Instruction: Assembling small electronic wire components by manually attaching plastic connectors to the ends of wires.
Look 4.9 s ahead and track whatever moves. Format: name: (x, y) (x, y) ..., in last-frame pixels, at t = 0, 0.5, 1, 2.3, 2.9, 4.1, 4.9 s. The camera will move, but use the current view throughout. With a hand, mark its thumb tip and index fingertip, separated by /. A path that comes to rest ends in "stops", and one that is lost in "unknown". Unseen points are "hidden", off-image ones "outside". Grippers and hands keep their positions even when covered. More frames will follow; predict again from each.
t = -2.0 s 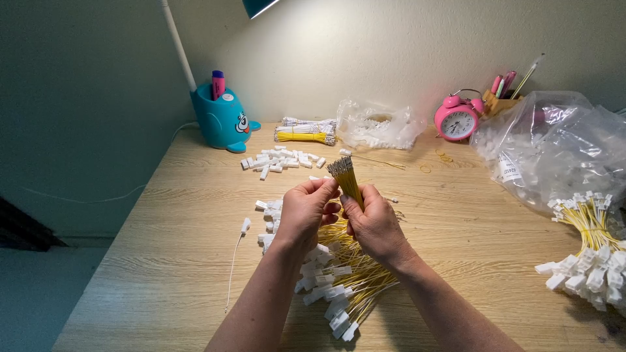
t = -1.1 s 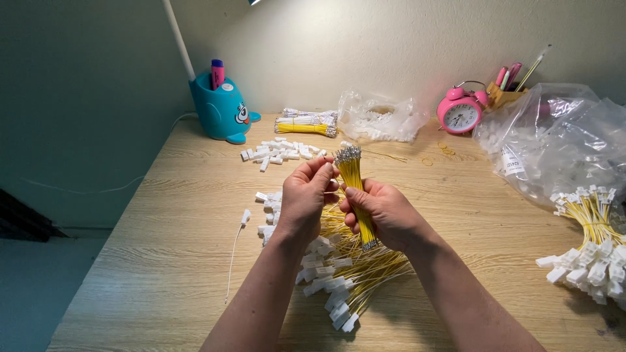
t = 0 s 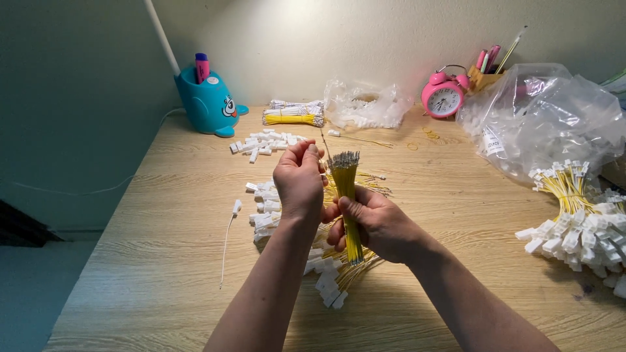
banded bundle of yellow wires: (349, 207) (356, 219) (361, 213) (333, 218) (334, 221) (333, 221) (328, 221)
single yellow wire: (331, 182) (326, 178) (333, 181) (289, 174) (287, 178) (285, 191) (287, 191)
left hand: (312, 147)/(315, 143) (302, 136)/(304, 133) (302, 145)/(305, 136) (332, 190)/(314, 183) (337, 192)/(319, 187) (338, 193)/(321, 195) (336, 195)/(321, 198)
right hand: (339, 196)/(333, 201) (346, 198)/(336, 209) (358, 207)/(346, 198) (349, 218)/(348, 218) (349, 225)/(349, 225) (355, 222)/(359, 227) (349, 226)/(358, 227)

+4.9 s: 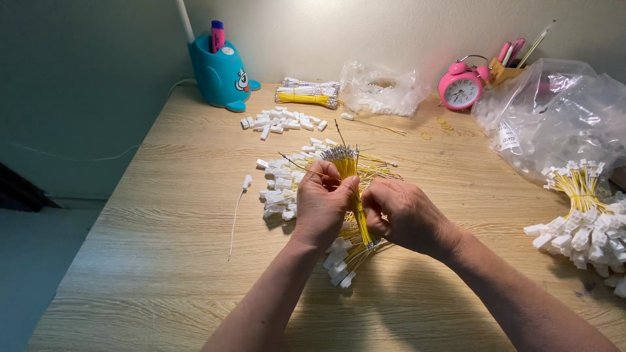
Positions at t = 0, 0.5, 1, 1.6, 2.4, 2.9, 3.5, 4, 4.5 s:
banded bundle of yellow wires: (355, 198) (355, 183) (440, 175) (461, 186) stops
single yellow wire: (305, 169) (305, 162) (332, 185) (396, 176) (345, 154) (332, 171) (347, 165) stops
white wire with connector: (236, 212) (236, 212) (236, 212) (236, 212) (331, 138) (321, 161) (332, 161) (334, 161) (338, 160)
left hand: (355, 176)/(340, 178) (351, 168)/(347, 169) (365, 200)/(378, 212) (288, 194)/(286, 193) (323, 142)/(321, 123) (318, 158)/(322, 155) (324, 161)/(325, 159) stops
right hand: (366, 208)/(375, 209) (351, 214)/(350, 186) (424, 177)/(426, 164) (381, 143)/(372, 140) (343, 156)/(339, 154) (346, 166)/(345, 169) (354, 166)/(353, 172) stops

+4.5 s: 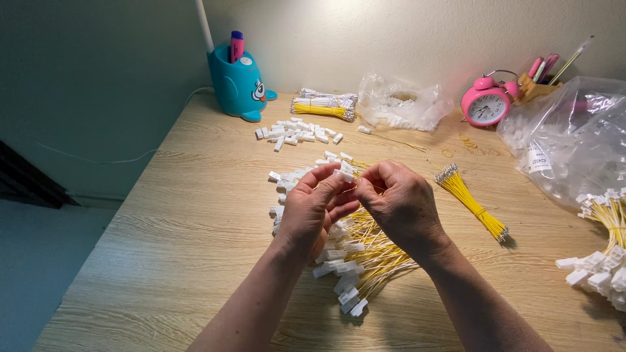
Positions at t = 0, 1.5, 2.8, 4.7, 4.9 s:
pile of wires with white connectors: (355, 232) (355, 232) (361, 229) (355, 274) (355, 274)
left hand: (339, 173)/(338, 167) (319, 162)/(317, 159) (379, 259)/(356, 212) outside outside
right hand: (362, 181)/(362, 185) (385, 172)/(386, 187) (390, 278)/(397, 229) outside (574, 217)/(582, 192)

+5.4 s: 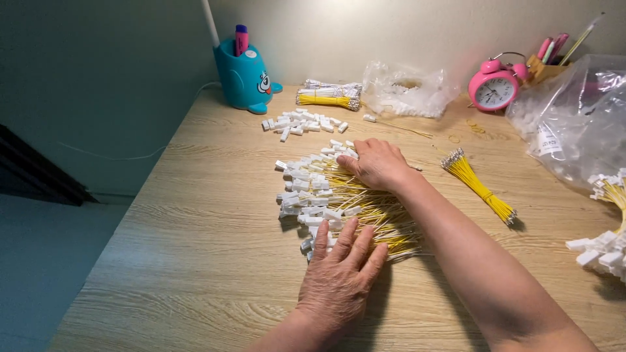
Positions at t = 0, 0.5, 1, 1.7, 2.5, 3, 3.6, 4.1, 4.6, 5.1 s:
banded bundle of yellow wires: (479, 187) (479, 187) (450, 122) (322, 85) (333, 89) stops
pile of wires with white connectors: (347, 202) (343, 204) (336, 209) (337, 203) (337, 222) (327, 224) (284, 231) (282, 234) (325, 233) (363, 244)
left hand: (368, 277)/(385, 247) (327, 258)/(338, 220) (337, 262)/(330, 218) (316, 218)/(318, 206) (311, 289)/(328, 258) (327, 277)/(312, 240) (265, 209)/(221, 188) (262, 185)/(214, 170) (335, 179)/(321, 158) (405, 207)/(402, 160)
right hand: (337, 156)/(355, 147) (412, 152)/(418, 146) (456, 138)/(464, 127) (337, 89)/(337, 76) (382, 189)/(384, 172) (366, 225)/(369, 201) (346, 261)/(336, 201) (345, 248)/(330, 176) (342, 267)/(351, 210) (419, 277)/(458, 216)

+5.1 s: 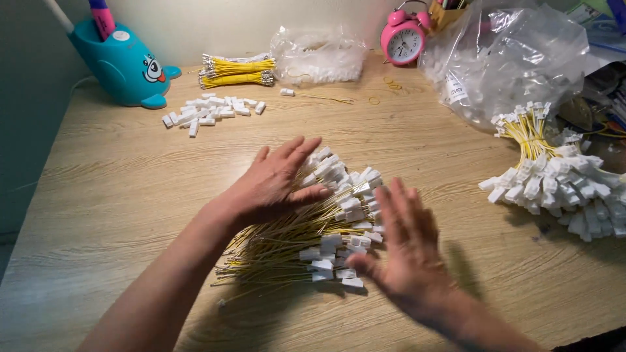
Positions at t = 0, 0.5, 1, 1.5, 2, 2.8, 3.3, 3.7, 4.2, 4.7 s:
pile of wires with white connectors: (308, 225) (312, 222) (300, 224) (301, 230) (292, 238) (308, 212) stops
bunch of loose white connectors: (211, 111) (211, 111) (211, 111) (211, 111) (211, 111) (211, 111) (200, 110) (200, 122) (247, 132) (261, 131)
small cluster of white connectors: hidden hidden hidden hidden hidden hidden hidden hidden (205, 93) (220, 114)
left hand: (328, 192)/(320, 139) (308, 302)/(300, 187) (314, 300)/(309, 186) (325, 224)/(291, 145) (350, 182)/(322, 152) (229, 152)/(204, 115) (206, 129)/(173, 93) (212, 137)/(191, 95) (224, 148)/(215, 138) (231, 152)/(216, 132)
right hand: (352, 262)/(381, 189) (388, 195)/(372, 164) (374, 204)/(361, 166) (378, 142)/(360, 133) (344, 150)/(327, 150) (315, 152)/(309, 113) (210, 136)/(198, 85) (205, 136)/(194, 110) (241, 141)/(238, 125) (264, 138)/(261, 122)

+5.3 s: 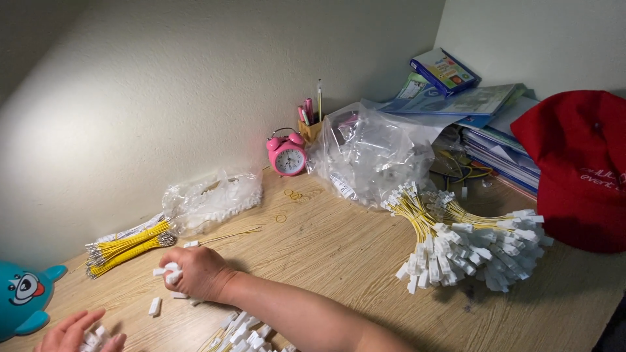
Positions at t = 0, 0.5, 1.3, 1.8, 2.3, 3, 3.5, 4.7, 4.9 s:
bunch of loose white connectors: (170, 273) (344, 89) (395, 184) (376, 200) (386, 170) (400, 127) (370, 140) hidden hidden
large clear plastic bag of connectors: (372, 154) (372, 154) (366, 157) (361, 146) (389, 127) (371, 144) (376, 149) (326, 161) (326, 161)
left hand: (128, 332)/(103, 307) (349, 181)/(321, 133) (352, 196)/(348, 199) (294, 132)/(298, 134) (358, 98)/(373, 89) (368, 151)/(383, 140) (347, 153)/(340, 157) outside outside/(78, 343)
right hand: (167, 277)/(163, 265) (336, 72)/(341, 85) (376, 181)/(385, 185) (354, 192)/(358, 193) (351, 121)/(365, 131) (387, 112)/(395, 121) (362, 125)/(366, 130) (174, 330)/(157, 290) (145, 334)/(124, 306)

